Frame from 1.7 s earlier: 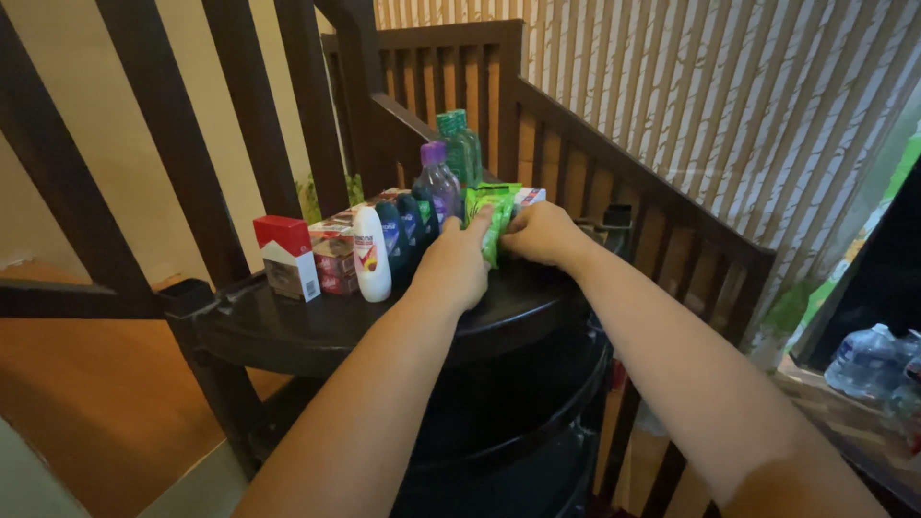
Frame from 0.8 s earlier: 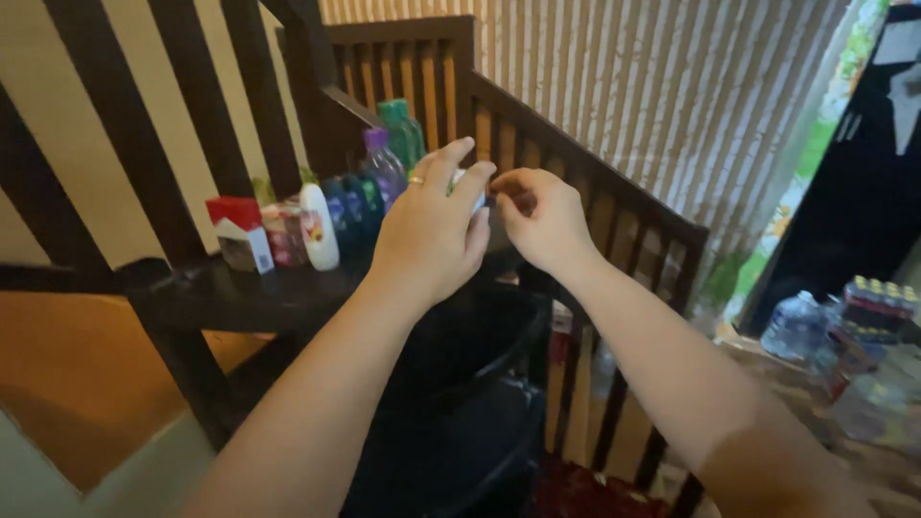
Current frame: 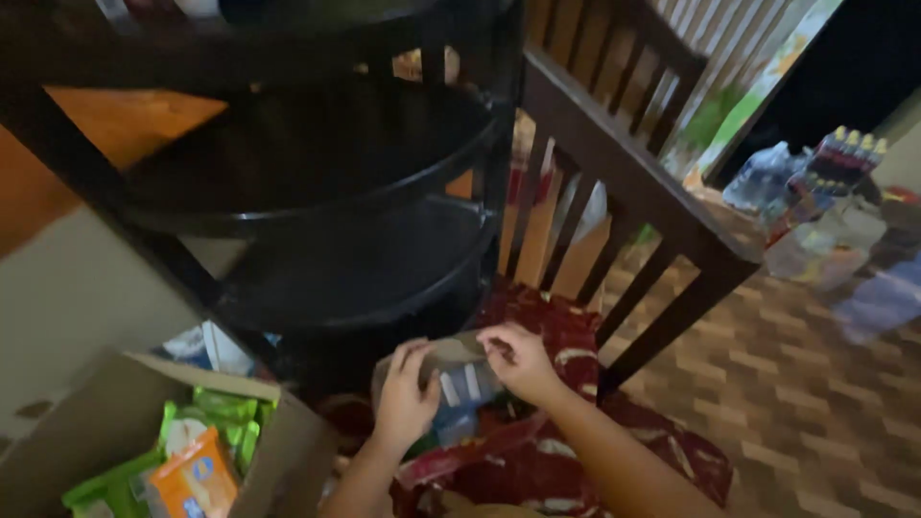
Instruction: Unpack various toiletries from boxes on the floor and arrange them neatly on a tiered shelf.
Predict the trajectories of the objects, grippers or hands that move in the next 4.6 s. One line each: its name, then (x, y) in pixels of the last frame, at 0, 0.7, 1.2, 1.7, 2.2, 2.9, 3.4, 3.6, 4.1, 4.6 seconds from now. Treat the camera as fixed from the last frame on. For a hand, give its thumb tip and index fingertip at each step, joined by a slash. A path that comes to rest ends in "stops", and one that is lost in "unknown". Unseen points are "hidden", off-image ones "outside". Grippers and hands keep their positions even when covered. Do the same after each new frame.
green Silka soap packet: hidden (400, 431) (400, 431) (400, 431) (425, 399) (466, 388) (488, 400) (492, 399) (497, 420) (487, 416)
small red cardboard box: (458, 407) (461, 441) (466, 441) (450, 425) (431, 398) (456, 428) stops
left hand: (434, 378)/(433, 349) (432, 489)/(432, 476) outside (430, 490)/(425, 488) (427, 456)/(427, 438) (462, 417)/(465, 387) (488, 413)/(479, 394) (491, 412)/(480, 390) (500, 429)/(489, 409) (485, 424)/(478, 410)
right hand: (488, 341)/(483, 334) (492, 471)/(488, 460) (387, 462)/(389, 459) (418, 426)/(421, 417) (438, 402)/(443, 391) (498, 386)/(497, 368) (503, 391)/(500, 375) (514, 385)/(508, 374) (503, 390)/(498, 383) (516, 383)/(518, 390)

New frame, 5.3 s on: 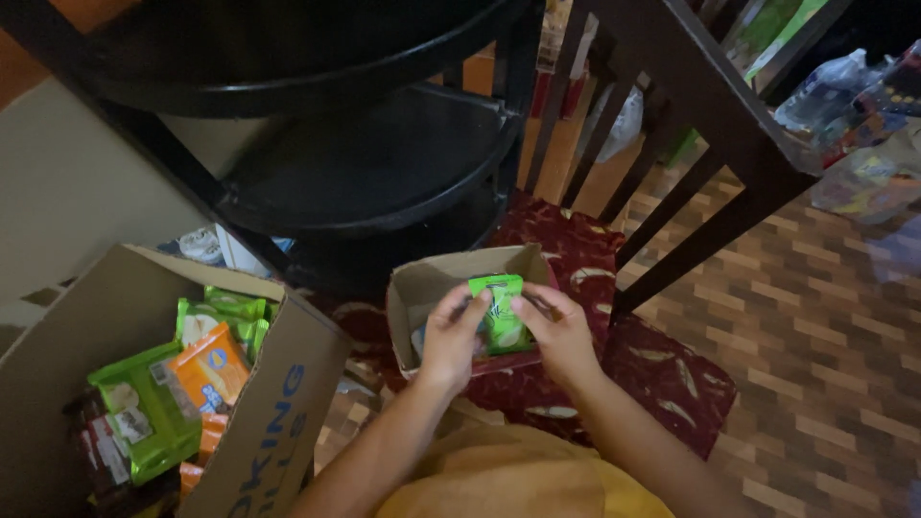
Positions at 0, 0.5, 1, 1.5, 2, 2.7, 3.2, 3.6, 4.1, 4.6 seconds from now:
green Silka soap packet: (501, 312) (491, 329) (495, 298) (492, 300) (524, 284) (517, 273) (495, 197) outside outside outside
left hand: (486, 295)/(490, 287) (493, 283)/(493, 283) (480, 274)/(483, 270) (471, 262)/(474, 267) (511, 320)/(505, 297) (504, 310)/(501, 287) (478, 233)/(479, 210) outside outside outside
right hand: (517, 306)/(513, 290) (501, 310)/(497, 304) (498, 320)/(499, 303) (496, 324)/(495, 304) (526, 300)/(527, 286) (554, 234)/(550, 233) (531, 144)/(529, 146) outside outside outside

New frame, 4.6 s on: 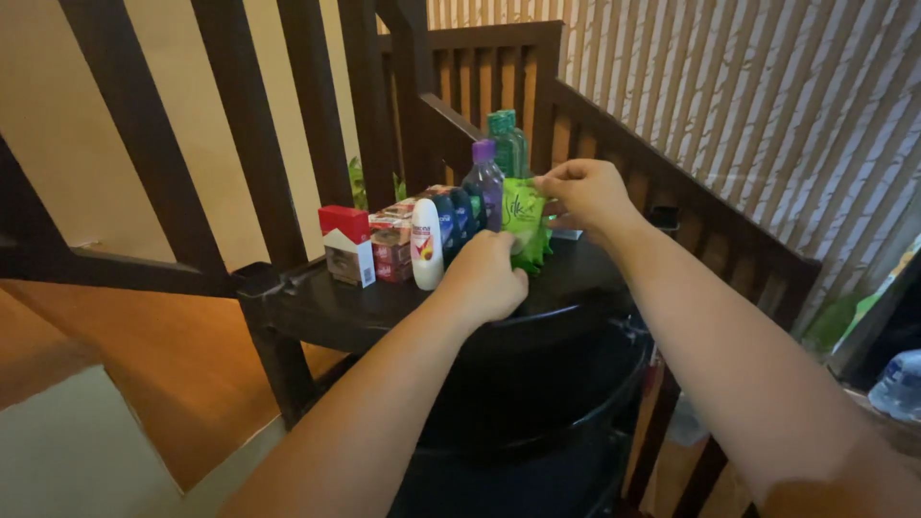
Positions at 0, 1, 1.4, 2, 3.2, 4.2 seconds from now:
left hand: (522, 272)/(511, 246) (519, 264)/(511, 231) (569, 240)/(575, 198) (708, 442)/(701, 397) outside outside
right hand: (534, 180)/(538, 185) (555, 175)/(561, 181) (593, 176)/(596, 180) (699, 405)/(694, 399) outside outside

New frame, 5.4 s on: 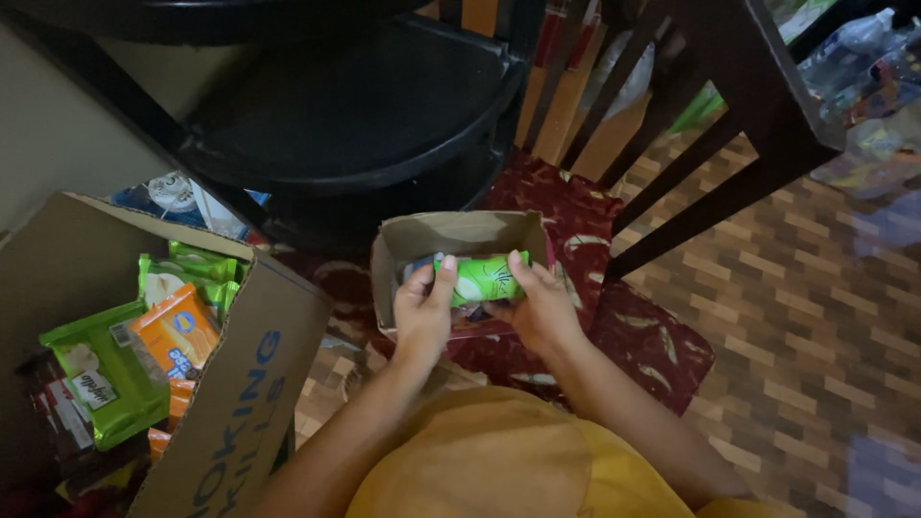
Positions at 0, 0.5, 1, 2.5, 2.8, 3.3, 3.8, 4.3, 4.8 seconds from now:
green Silka soap packet: (482, 279) (483, 280) (497, 310) (476, 282) (466, 277) (445, 248) (370, 108) outside outside
left hand: (449, 264)/(462, 270) (441, 262)/(457, 276) (479, 311)/(484, 302) (472, 304)/(475, 292) (464, 302)/(464, 290) (442, 279)/(441, 263) (362, 144)/(371, 123) outside outside
right hand: (518, 254)/(500, 260) (523, 254)/(505, 280) (518, 261)/(514, 281) (495, 233)/(489, 238) (493, 233)/(498, 243) (445, 201)/(445, 203) (394, 35)/(393, 45) outside outside

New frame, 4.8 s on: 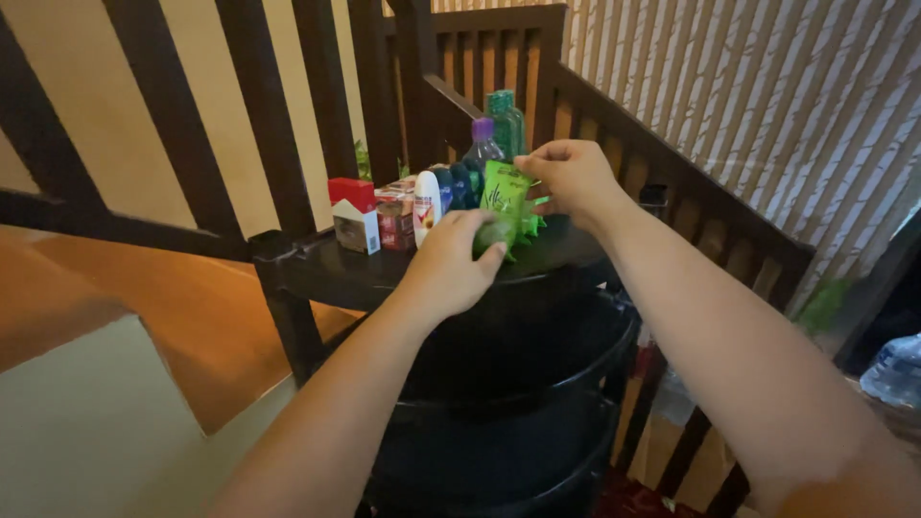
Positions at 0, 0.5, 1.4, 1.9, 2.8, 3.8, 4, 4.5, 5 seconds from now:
left hand: (502, 246)/(491, 214) (518, 252)/(504, 220) (542, 244)/(528, 199) (617, 332)/(611, 283) outside outside outside outside outside
right hand: (516, 158)/(521, 167) (522, 159)/(527, 169) (557, 160)/(555, 167) (616, 251)/(602, 253) outside outside outside outside outside

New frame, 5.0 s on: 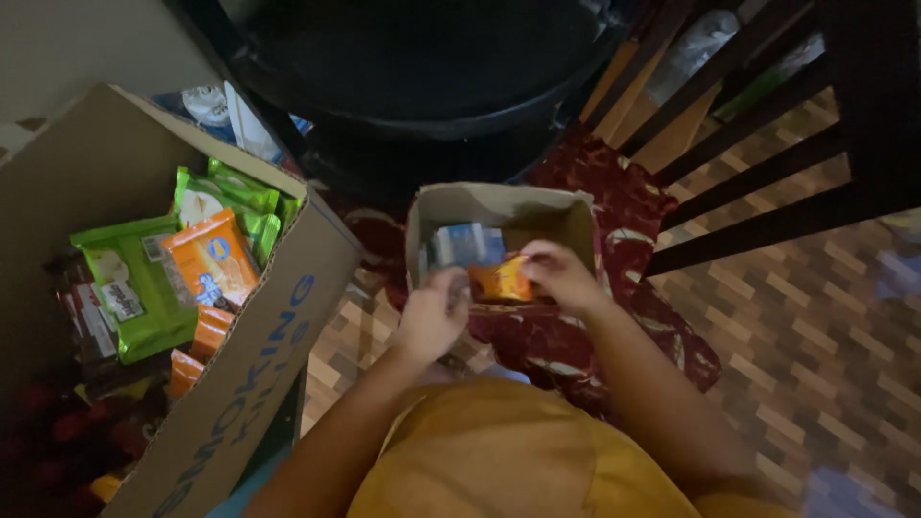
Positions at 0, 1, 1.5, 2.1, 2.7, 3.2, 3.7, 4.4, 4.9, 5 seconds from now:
orange Silka soap packet: (502, 281) (504, 262) (514, 259) (516, 279) (524, 258) (529, 264) (528, 260) outside outside outside
left hand: (466, 292)/(463, 276) (460, 237)/(474, 252) (472, 238)/(482, 247) (483, 254)/(477, 241) (520, 261)/(522, 240) (519, 258)/(524, 242) (512, 238)/(517, 234) (515, 4)/outside unknown
right hand: (521, 275)/(518, 272) (537, 246)/(522, 240) (559, 244)/(538, 247) (541, 246)/(536, 255) (542, 262)/(543, 243) (574, 250)/(563, 234) (569, 243)/(565, 230) outside unknown

